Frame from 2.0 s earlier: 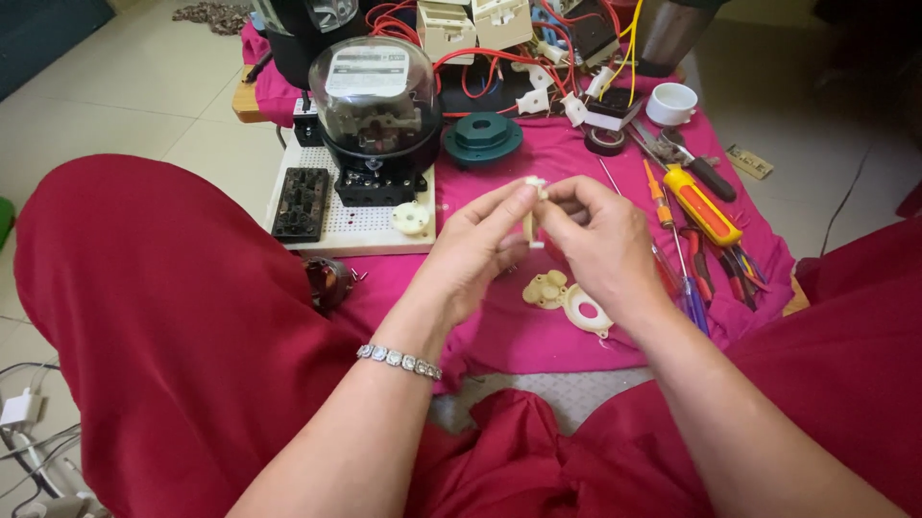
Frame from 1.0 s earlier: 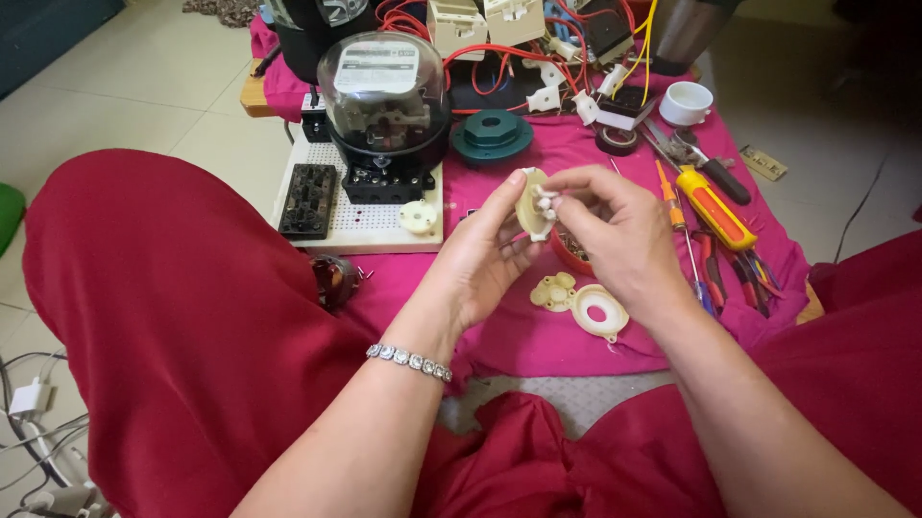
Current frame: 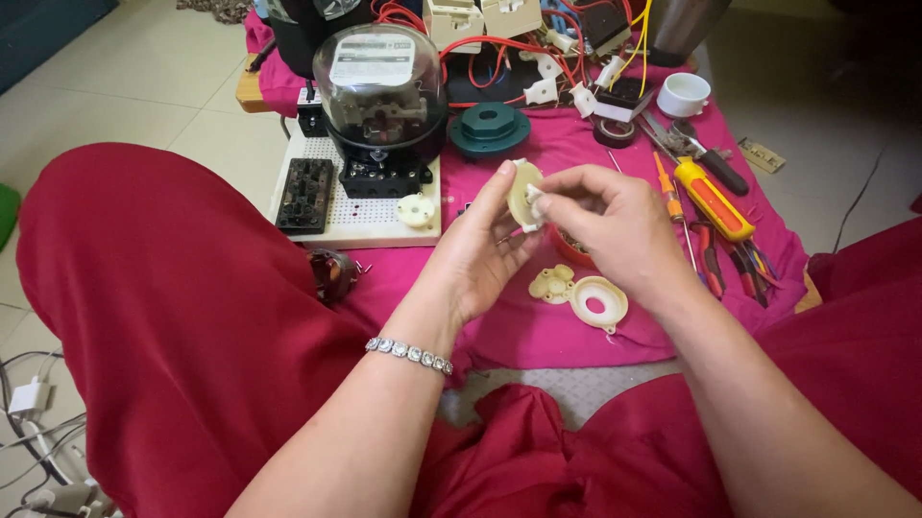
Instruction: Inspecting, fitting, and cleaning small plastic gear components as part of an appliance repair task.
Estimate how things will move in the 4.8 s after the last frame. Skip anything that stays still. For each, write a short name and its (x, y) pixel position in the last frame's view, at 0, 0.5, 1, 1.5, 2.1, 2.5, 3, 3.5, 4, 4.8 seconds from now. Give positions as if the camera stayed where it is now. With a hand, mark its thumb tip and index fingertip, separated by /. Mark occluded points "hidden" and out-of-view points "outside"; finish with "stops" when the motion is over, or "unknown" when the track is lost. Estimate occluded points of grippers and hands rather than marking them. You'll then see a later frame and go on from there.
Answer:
cream plastic ring cover with pegs: (523, 196) (525, 197) (527, 195) (528, 196) (536, 201) (537, 204) (553, 182) (547, 203) (527, 186) (537, 195)
crumpled white cleaning wad: (534, 200) (554, 185) (559, 183) (557, 182) (548, 197) (544, 195) (544, 188) (551, 187) (558, 185) (550, 192)
left hand: (511, 157)/(534, 186) (513, 160)/(521, 188) (514, 161)/(522, 189) (515, 160)/(522, 186) (528, 163)/(530, 187) (527, 168)/(535, 189) (567, 198)/(551, 159) (547, 175)/(547, 171) (522, 160)/(522, 165) (534, 166)/(543, 176)
right hand: (550, 207)/(544, 190) (559, 204)/(568, 157) (559, 196)/(565, 177) (562, 194)/(567, 161) (546, 203)/(549, 186) (545, 202)/(541, 185) (565, 202)/(557, 195) (552, 207)/(553, 198) (572, 191)/(573, 188) (556, 208)/(551, 187)

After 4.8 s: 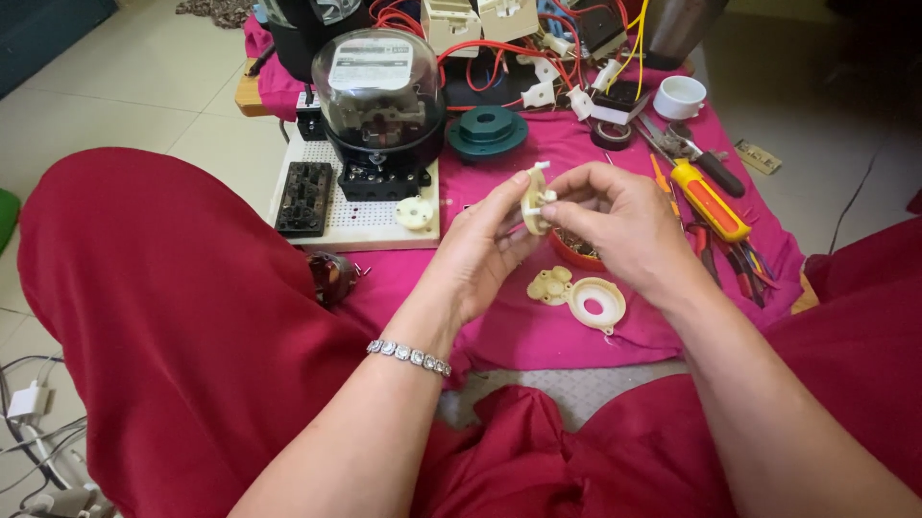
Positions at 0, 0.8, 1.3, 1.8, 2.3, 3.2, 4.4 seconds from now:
cream plastic ring cover with pegs: (534, 200) (534, 198) (537, 198) (555, 197) (542, 209) (464, 188) (525, 209)
crumpled white cleaning wad: (547, 197) (559, 191) (552, 196) (563, 193) (557, 201) (618, 159) (592, 180)
left hand: (531, 172)/(540, 182) (527, 170)/(534, 182) (532, 173)/(542, 174) (565, 213)/(547, 163) (550, 195)/(541, 177) (453, 184)/(449, 177) (421, 194)/(426, 176)
right hand: (554, 213)/(549, 192) (560, 197)/(565, 161) (557, 210)/(553, 184) (561, 203)/(561, 189) (551, 212)/(549, 201) (629, 160)/(628, 167) (599, 177)/(603, 185)

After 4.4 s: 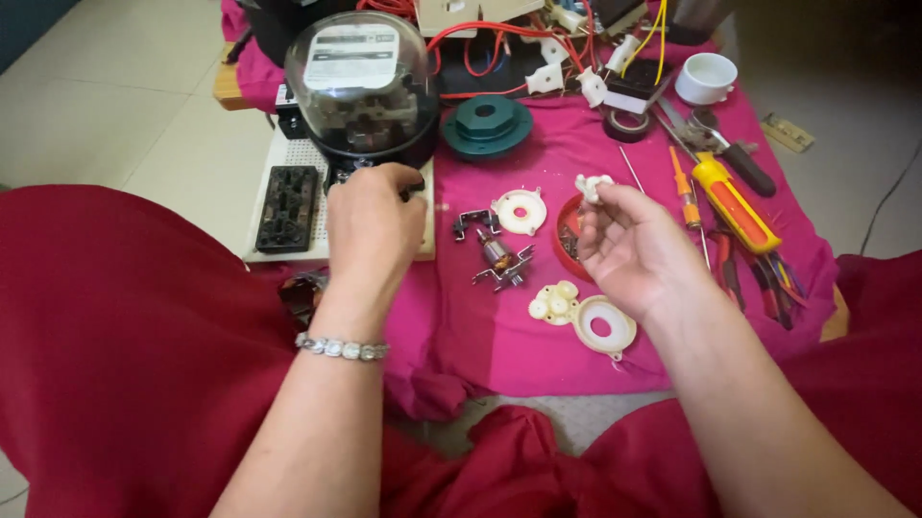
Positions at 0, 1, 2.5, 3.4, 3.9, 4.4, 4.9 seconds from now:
crumpled white cleaning wad: (592, 187) (557, 198) (551, 209) (563, 206) (558, 202) (532, 200) (537, 199)
small cream plastic gear disc: hidden (485, 219) (535, 225) (534, 223) (539, 229) (522, 221) (525, 216)
left hand: (416, 202)/(420, 183) (510, 249)/(490, 194) (554, 238)/(536, 200) (528, 207)/(529, 188) (527, 205)/(531, 197) (519, 202)/(525, 180) (523, 199)/(526, 180)
right hand: (599, 184)/(604, 192) (561, 203)/(563, 190) (559, 219)/(560, 202) (565, 214)/(562, 201) (562, 210)/(562, 189) (542, 214)/(540, 203) (548, 214)/(544, 203)

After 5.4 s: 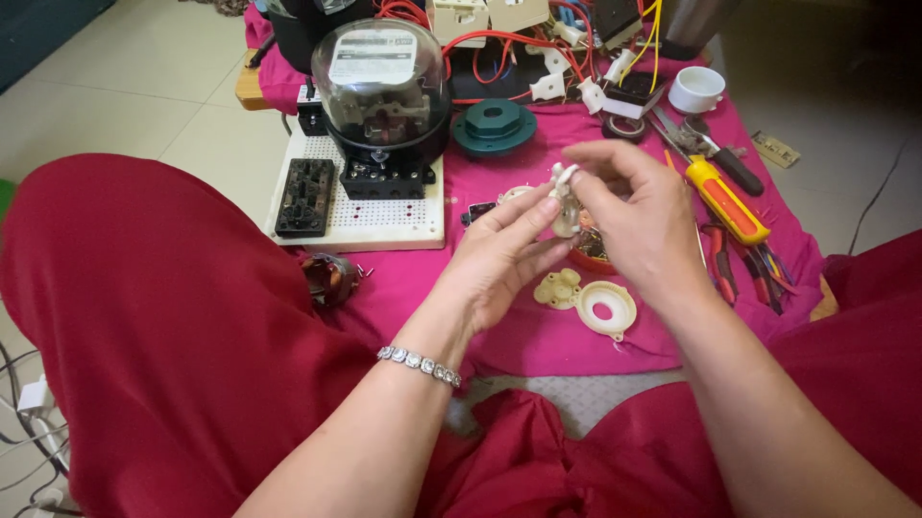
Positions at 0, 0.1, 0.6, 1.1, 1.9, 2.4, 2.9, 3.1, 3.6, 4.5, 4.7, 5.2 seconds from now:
crumpled white cleaning wad: (563, 180) (552, 185) (570, 180) (545, 186) (541, 195) (559, 187) (545, 195) (529, 196) (556, 176) (562, 184) (568, 182) (574, 184)
small cream plastic gear disc: (565, 213) (558, 212) (563, 215) (540, 200) (543, 211) (549, 209) (536, 197) (530, 183) (543, 184) (550, 195) (558, 201) (557, 198)
left hand: (557, 197)/(557, 182) (546, 192)/(551, 185) (556, 200)/(554, 195) (536, 185)/(534, 180) (524, 176)/(537, 191) (545, 187)/(544, 189) (523, 172)/(534, 180) (521, 171)/(527, 169) (534, 180)/(534, 158) (548, 193)/(540, 165) (560, 204)/(549, 171) (570, 215)/(554, 168)
right hand: (575, 184)/(562, 158) (566, 188)/(554, 174) (574, 184)/(571, 159) (552, 203)/(551, 189) (553, 198)/(543, 187) (568, 189)/(556, 179) (552, 196)/(551, 188) (536, 204)/(536, 194) (561, 195)/(558, 175) (569, 202)/(561, 176) (571, 191)/(574, 179) (578, 192)/(580, 190)

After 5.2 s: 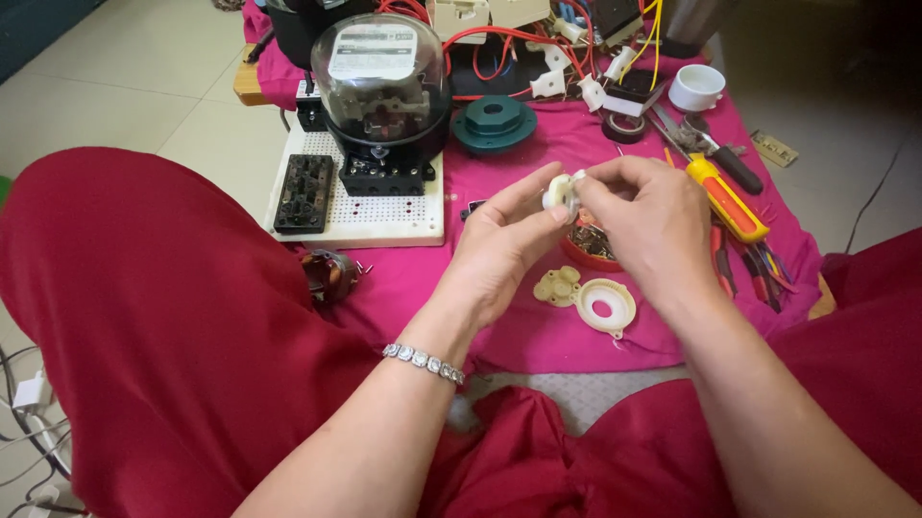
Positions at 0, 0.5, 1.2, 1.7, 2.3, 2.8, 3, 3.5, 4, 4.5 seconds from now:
crumpled white cleaning wad: (576, 181) (580, 180) (560, 185) (564, 175) (562, 178) (561, 192) (565, 181) stops
left hand: (572, 213)/(556, 165) (579, 214)/(562, 170) (547, 183)/(548, 172) (564, 194)/(567, 182) (569, 198)/(562, 175) (544, 179)/(550, 174) (552, 184)/(556, 173) (556, 188)/(548, 165) (565, 194)/(552, 165) (545, 179)/(543, 161)
right hand: (580, 190)/(581, 187) (583, 181)/(587, 173) (571, 195)/(569, 183) (571, 185)/(569, 173) (575, 182)/(568, 176) (572, 192)/(559, 182) (577, 183)/(572, 174) (571, 190)/(568, 185) (577, 184)/(576, 181) (575, 188)/(569, 177)

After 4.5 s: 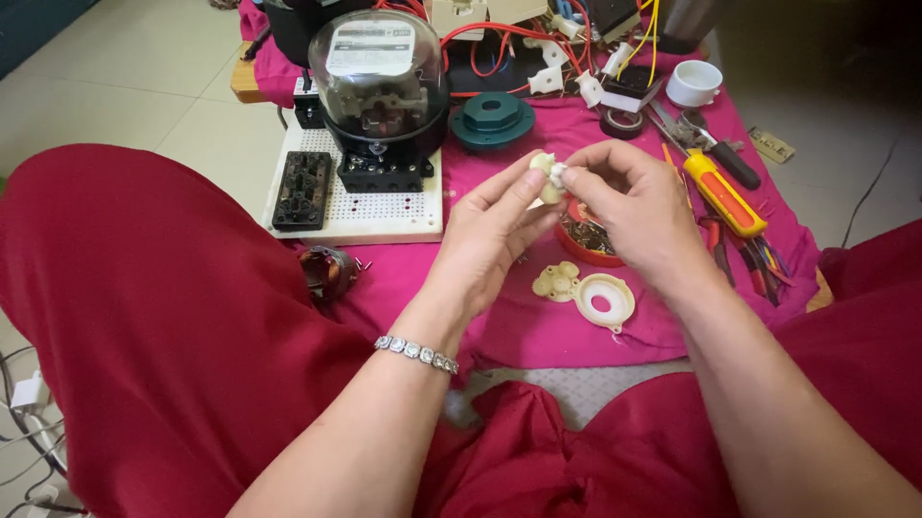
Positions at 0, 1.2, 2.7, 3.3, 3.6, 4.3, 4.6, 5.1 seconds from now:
crumpled white cleaning wad: (559, 174) (558, 173) (563, 183) (575, 178) (580, 171) (587, 160) (565, 166) (575, 175)
small cream plastic gear disc: (546, 178) (542, 178) (546, 183) (559, 183) (561, 187) (558, 186) (549, 181) (562, 192)
left hand: (541, 170)/(540, 153) (523, 163)/(536, 169) (529, 168)/(542, 169) (541, 169)/(552, 166) (543, 168)/(558, 171) (538, 167)/(554, 174) (525, 164)/(544, 170) (547, 173)/(559, 179)
right hand: (572, 180)/(565, 169) (573, 175)/(567, 157) (573, 186)/(570, 175) (586, 171)/(586, 161) (590, 174)/(589, 161) (591, 165)/(598, 149) (572, 170)/(573, 163) (572, 179)/(581, 164)

